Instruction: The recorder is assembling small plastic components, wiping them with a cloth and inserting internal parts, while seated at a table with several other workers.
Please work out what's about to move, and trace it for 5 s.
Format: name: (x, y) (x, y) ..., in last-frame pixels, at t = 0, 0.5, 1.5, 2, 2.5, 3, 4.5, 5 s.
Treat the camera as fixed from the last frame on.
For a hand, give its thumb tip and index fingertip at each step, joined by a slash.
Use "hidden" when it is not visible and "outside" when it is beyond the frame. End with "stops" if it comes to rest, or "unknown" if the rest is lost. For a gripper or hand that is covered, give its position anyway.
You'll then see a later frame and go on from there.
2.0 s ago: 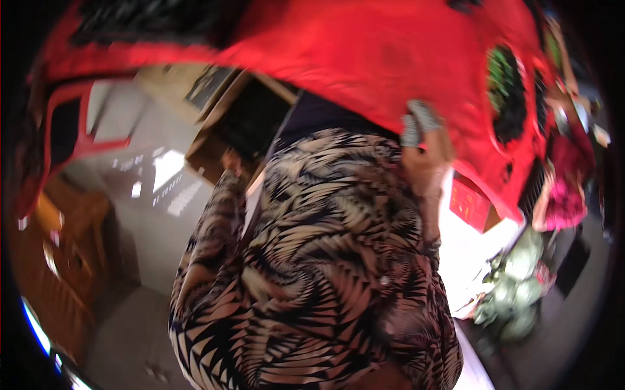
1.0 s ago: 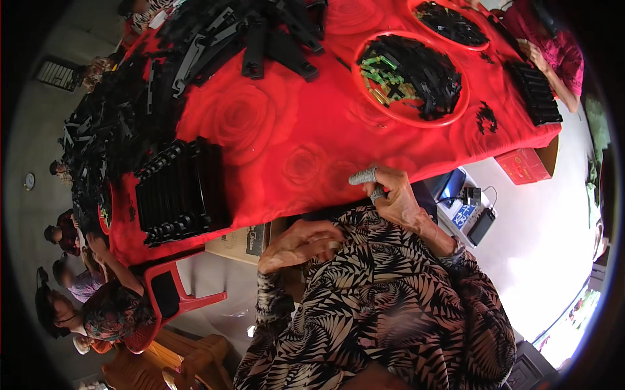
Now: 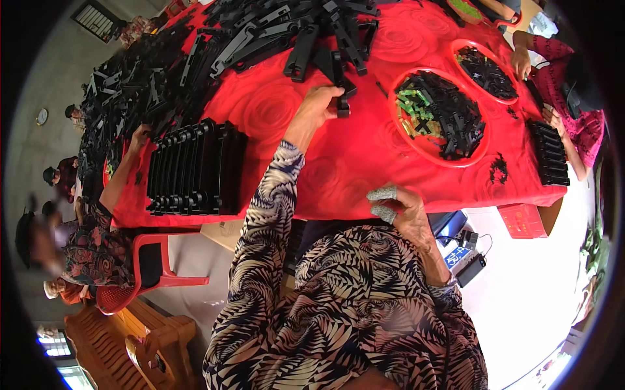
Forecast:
long black plastic housing: (339, 84) (347, 141) (338, 171) (339, 169) (340, 169) (341, 168) (348, 166) (349, 166)
left hand: (342, 90)/(342, 90) (349, 172)/(345, 148) (322, 168)/(340, 170) (325, 169)/(340, 168) (325, 169)/(340, 165) (327, 169)/(342, 165) (333, 167)/(345, 169) (334, 166)/(346, 170)
right hand: (373, 213)/(371, 197) (374, 209)/(372, 200) (427, 161)/(430, 151) (436, 137)/(443, 132) (437, 134)/(439, 130) (438, 134)/(440, 127) (359, 165)/(357, 155) (365, 171)/(359, 158)

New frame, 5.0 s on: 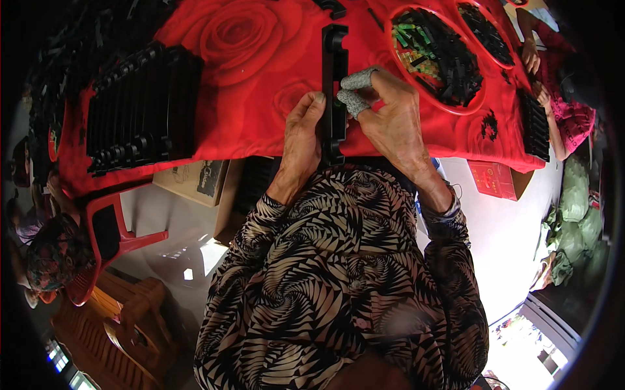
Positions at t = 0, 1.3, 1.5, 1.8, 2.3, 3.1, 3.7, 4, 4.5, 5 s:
long black plastic housing: (334, 95) (343, 98) (355, 98) (348, 140) (342, 140) (353, 136) (352, 139) (351, 139) (350, 138) (356, 143)
left hand: (317, 92)/(331, 99) (330, 101)/(340, 107) (339, 102)/(346, 111) (349, 120)/(350, 129) (352, 125)/(351, 127) (326, 158)/(324, 130) (328, 162)/(325, 134) (327, 163)/(325, 133) (328, 158)/(326, 131) (330, 168)/(333, 135)
right hand: (358, 102)/(353, 85) (353, 119)/(354, 97) (362, 117)/(370, 94) (382, 129)/(388, 95) (360, 163)/(352, 148) (373, 157)/(357, 140) (385, 152)/(380, 125) (370, 165)/(356, 138) (378, 171)/(355, 141) (380, 168)/(361, 145)

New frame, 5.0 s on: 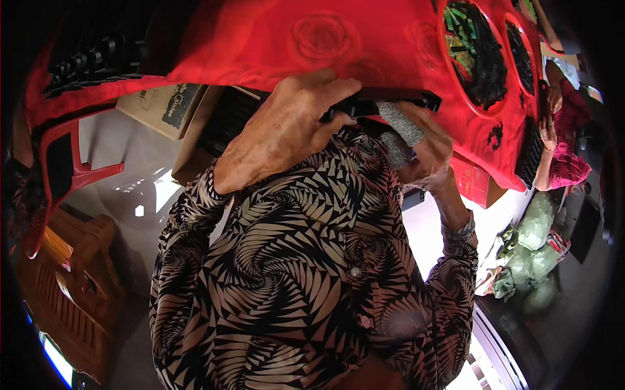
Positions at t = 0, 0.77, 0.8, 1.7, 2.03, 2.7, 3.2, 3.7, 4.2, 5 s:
long black plastic housing: (376, 103) (378, 101) (377, 101) (371, 86) (370, 83) (368, 83) (374, 83) (380, 81) stops
small black plastic strip: hidden hidden hidden hidden hidden hidden hidden (471, 87) (413, 96) (404, 100)
left hand: (340, 122)/(356, 86) (350, 118)/(357, 85) (350, 116)/(358, 84) (320, 90)/(334, 61) (319, 90)/(332, 48) (306, 88)/(315, 44) (314, 91)/(320, 47) (302, 77)/(305, 40) (403, 107)/(411, 81) (377, 92)/(394, 84)
right hand: (392, 138)/(386, 108) (392, 128)/(386, 96) (391, 130)/(386, 95) (409, 114)/(419, 80) (414, 115)/(430, 85) (465, 117)/(483, 102) (469, 78)/(463, 63) (482, 92)/(487, 71) (415, 108)/(443, 83) (413, 119)/(437, 99)

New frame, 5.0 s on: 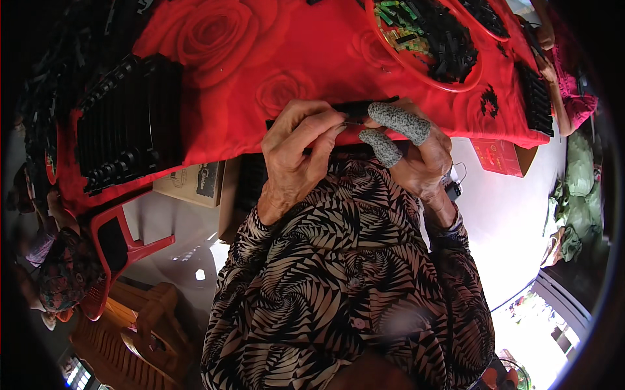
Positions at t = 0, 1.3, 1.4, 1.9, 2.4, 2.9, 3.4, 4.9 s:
long black plastic housing: (347, 108) (347, 108) (347, 108) (347, 108) (347, 108) (329, 116) (333, 142) (338, 139)
small black plastic strip: (353, 123) (348, 132) (348, 133) (355, 129) (362, 124) (372, 127) (343, 144) (333, 150)
left hand: (334, 125)/(339, 114) (334, 131)/(341, 123) (331, 130)/(338, 122) (328, 129)/(338, 121) (348, 123)/(358, 110) (294, 143)/(289, 114) (320, 179)/(304, 156) (316, 170)/(321, 156)
right hand: (370, 135)/(373, 110) (362, 152)/(360, 125) (360, 155)/(357, 122) (349, 152)/(355, 126) (368, 143)/(379, 116) (382, 137)/(392, 102) (357, 150)/(355, 115) (367, 145)/(341, 126)

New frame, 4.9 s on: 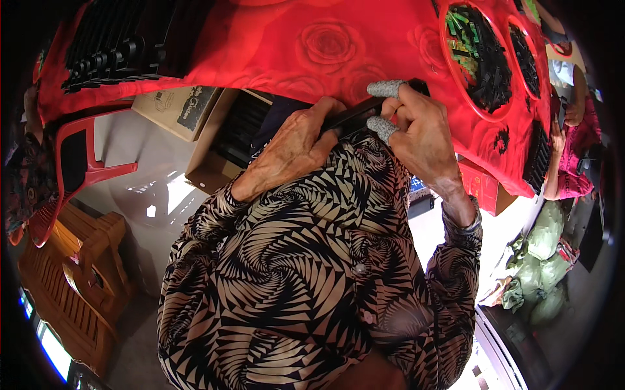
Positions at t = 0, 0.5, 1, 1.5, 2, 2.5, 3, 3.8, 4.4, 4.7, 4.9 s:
long black plastic housing: (365, 111) (373, 92) (369, 91) (368, 95) (365, 97) (365, 97) (364, 99) (366, 99) (365, 103) stops
small black plastic strip: (359, 119) (363, 103) (366, 101) (357, 109) hidden hidden hidden hidden hidden hidden hidden
left hand: (335, 132)/(342, 121) (345, 117)/(351, 100) (338, 115)/(343, 104) (332, 122)/(337, 111) (331, 123)/(336, 112) (344, 117)/(337, 113) (346, 114)/(339, 111) (346, 117)/(340, 114) (336, 124)/(341, 117) stops
right hand: (395, 128)/(378, 99) (387, 108)/(382, 74) (392, 104)/(383, 66) (378, 111)/(365, 74) (380, 116)/(366, 82) (385, 113)/(368, 80) (383, 115)/(362, 88) (376, 117)/(363, 81) (379, 108)/(376, 69) (377, 110)/(374, 71) (376, 113)/(373, 72)

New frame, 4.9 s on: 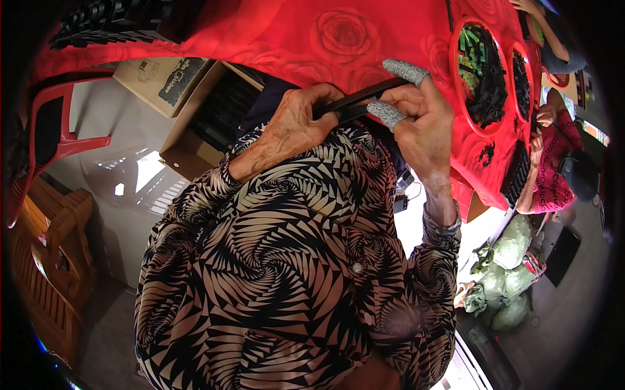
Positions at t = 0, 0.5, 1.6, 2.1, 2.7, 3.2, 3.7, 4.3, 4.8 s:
long black plastic housing: (363, 99) (365, 100) (367, 97) (372, 92) (378, 109) (370, 122) (363, 130) (362, 133) (360, 134)
left hand: (335, 114)/(342, 107) (335, 117)/(342, 109) (339, 115)/(335, 113) (345, 108)/(341, 108) (351, 119)/(343, 119) (344, 128)/(337, 123) (342, 133)/(335, 124) (345, 143)/(338, 133) (341, 144)/(338, 129)
right hand: (382, 111)/(387, 70) (382, 117)/(388, 69) (374, 112)/(380, 74) (380, 113)/(385, 74) (409, 82)/(409, 73) (380, 118)/(382, 98) (394, 144)/(384, 134) (382, 145)/(374, 137) (382, 144)/(370, 134)

